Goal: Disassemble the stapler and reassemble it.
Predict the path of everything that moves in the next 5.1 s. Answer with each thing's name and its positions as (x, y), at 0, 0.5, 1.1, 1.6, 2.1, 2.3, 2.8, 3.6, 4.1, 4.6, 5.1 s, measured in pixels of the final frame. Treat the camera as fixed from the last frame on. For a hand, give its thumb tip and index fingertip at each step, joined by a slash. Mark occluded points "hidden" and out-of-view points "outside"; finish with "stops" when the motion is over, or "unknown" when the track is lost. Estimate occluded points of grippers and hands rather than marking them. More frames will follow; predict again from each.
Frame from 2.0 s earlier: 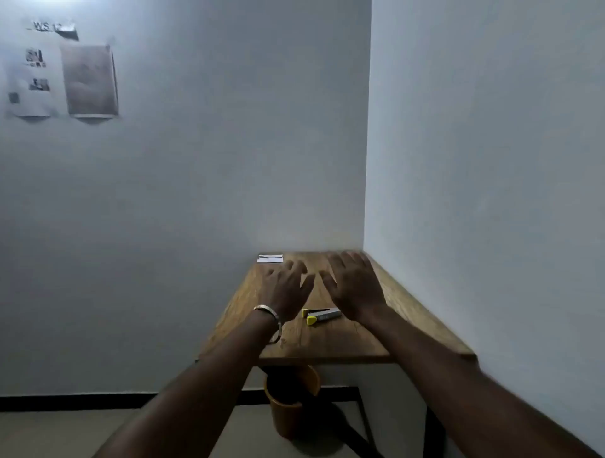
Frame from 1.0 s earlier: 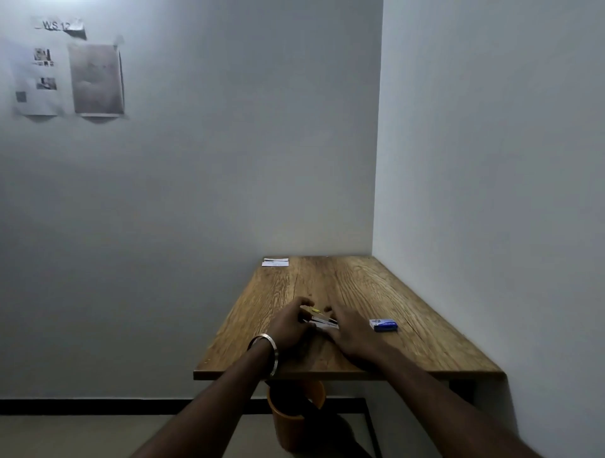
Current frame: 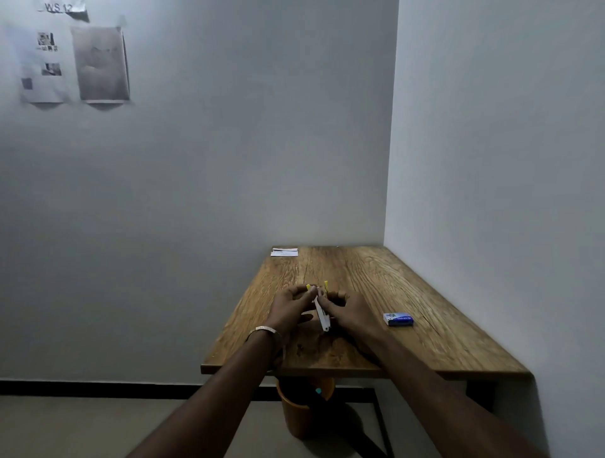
left hand: (316, 289)/(320, 290) (317, 287)/(325, 300) (301, 284)/(308, 289) (307, 305)/(304, 298) (305, 312)/(304, 307) (311, 313)/(308, 308) (322, 310)/(325, 302) (326, 305)/(325, 303) (324, 307)/(319, 295) (327, 313)/(325, 305) (329, 312)/(325, 304)
right hand: (318, 295)/(315, 297) (319, 300)/(318, 302) (334, 293)/(335, 297) (344, 296)/(357, 287) (349, 295)/(348, 299) (349, 296)/(350, 295) (341, 299)/(343, 298) (334, 302)/(335, 299) (323, 301)/(322, 287) (329, 303)/(333, 295) (336, 302)/(333, 300)

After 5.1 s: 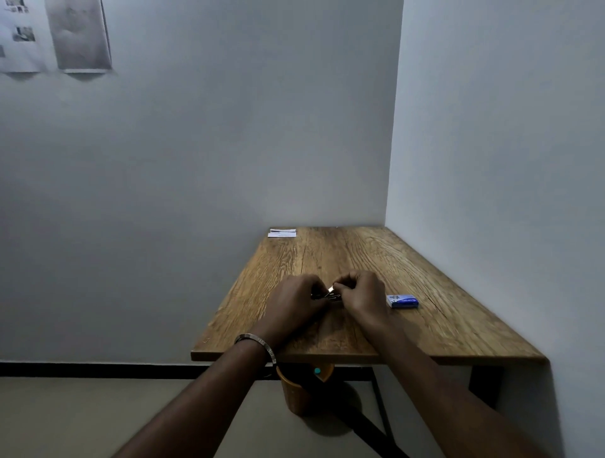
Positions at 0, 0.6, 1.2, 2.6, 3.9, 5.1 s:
left hand: (329, 294)/(325, 286) (323, 296)/(319, 288) (327, 297)/(318, 291) (323, 299)/(314, 295) (324, 297)/(315, 292) (321, 296)/(314, 289)
right hand: (336, 284)/(333, 282) (320, 284)/(322, 282) (349, 288)/(343, 279) (347, 292)/(337, 290) (346, 292)/(330, 282) (338, 300)/(316, 283)

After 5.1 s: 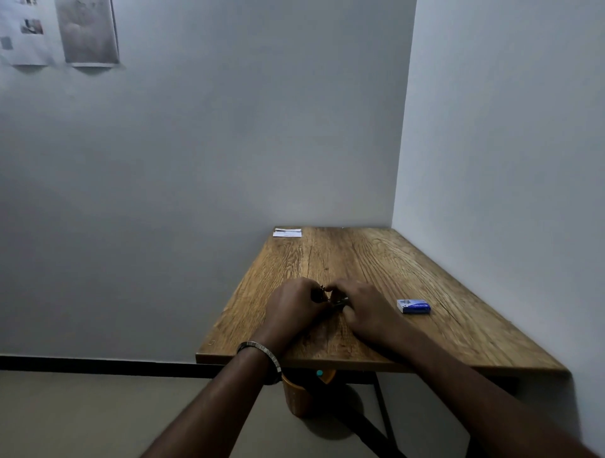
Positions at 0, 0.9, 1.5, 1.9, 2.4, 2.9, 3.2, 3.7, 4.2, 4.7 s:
yellow and silver stapler: (336, 301) (335, 300) (336, 291) (338, 286) (341, 285) (345, 284) (345, 282) (342, 284) (334, 286) (323, 294)
left hand: (330, 298)/(322, 291) (331, 298)/(324, 290) (332, 294)/(324, 287) (328, 290)/(327, 283) (330, 291)/(336, 283) (337, 289)/(342, 285) (335, 287)/(339, 277) (336, 288)/(331, 272) (323, 289)/(324, 280) (329, 295)/(329, 288)
right hand: (347, 304)/(325, 285) (344, 300)/(326, 282) (357, 294)/(351, 290) (351, 284)/(332, 286) (351, 287)/(341, 282) (353, 285)/(343, 281) (355, 285)/(341, 279) (349, 303)/(337, 286) (347, 307)/(341, 292) (342, 295)/(344, 286)

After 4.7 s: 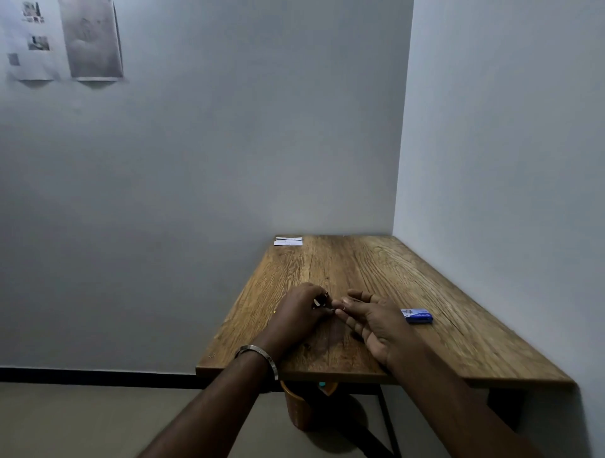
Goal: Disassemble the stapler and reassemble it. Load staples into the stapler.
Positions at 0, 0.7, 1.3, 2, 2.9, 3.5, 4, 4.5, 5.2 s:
yellow and silver stapler: (323, 305) (345, 312) stops
blue staple box: (417, 316) (417, 316) (417, 316) (404, 319) (375, 325) stops
left hand: (330, 305)/(330, 298) (336, 286)/(328, 282) (328, 283)/(325, 287) (337, 295)/(332, 300) (354, 327)/(362, 319) (358, 329)/(352, 309) (362, 332)/(354, 319) stops
right hand: (343, 305)/(345, 296) (398, 281)/(397, 274) (413, 299)/(409, 293) (404, 322)/(401, 311) (376, 329)/(373, 320) (372, 334)/(368, 314) (378, 336)/(369, 310) (391, 334)/(382, 308) (388, 325)/(387, 324)

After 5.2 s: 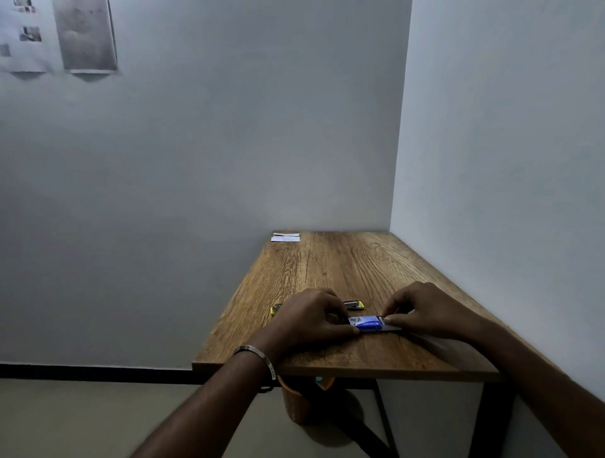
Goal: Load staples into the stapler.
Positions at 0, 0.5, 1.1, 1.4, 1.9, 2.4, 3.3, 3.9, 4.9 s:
yellow and silver stapler: (347, 306) (347, 306) (347, 306) (347, 306) (347, 306) (347, 306) (319, 299) (320, 300) (325, 300)
small strip of staples: hidden hidden (383, 302) (383, 299) (369, 293) (342, 293) (332, 303) (334, 303) hidden
left hand: (358, 328)/(347, 316) (357, 327)/(348, 316) (357, 326)/(348, 316) (360, 327)/(349, 306) (310, 269)/(303, 276) (322, 288)/(319, 287) (323, 299)/(323, 294) stops
right hand: (384, 321)/(383, 320) (384, 319)/(384, 317) (386, 303)/(384, 305) (386, 294)/(385, 294) (371, 293)/(371, 291) (344, 298)/(341, 284) (337, 305)/(337, 280) (341, 305)/(332, 291) (361, 309)/(356, 297)

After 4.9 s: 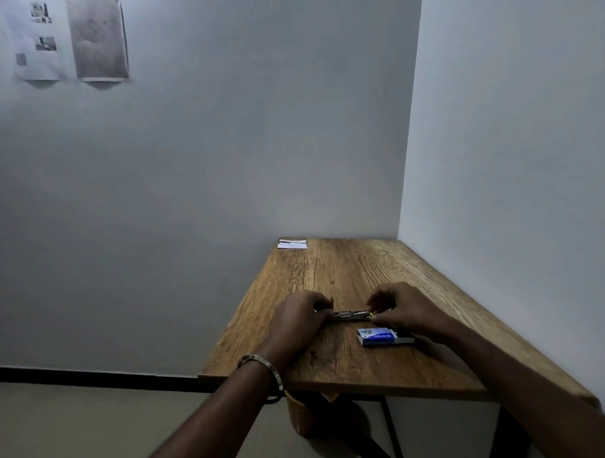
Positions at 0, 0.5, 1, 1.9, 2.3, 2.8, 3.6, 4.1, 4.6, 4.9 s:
yellow and silver stapler: (344, 315) (345, 315) (340, 315) (349, 310) (354, 298) (334, 293) (362, 277) (384, 287) (386, 288) (389, 282)
left hand: (334, 309)/(331, 299) (329, 307)/(332, 296) (331, 310)/(331, 308) (337, 315)/(326, 309) (343, 319)/(332, 293) (335, 303)/(314, 268) (337, 298)/(326, 286) (338, 294)/(331, 298) stops
right hand: (372, 320)/(367, 307) (339, 303)/(331, 288) (349, 313)/(347, 309) (374, 302)/(370, 304) (355, 278)/(357, 268) (337, 280)/(328, 277) (366, 251)/(345, 278) (386, 257)/(364, 284) (389, 257)/(366, 280) (380, 262)/(374, 279)

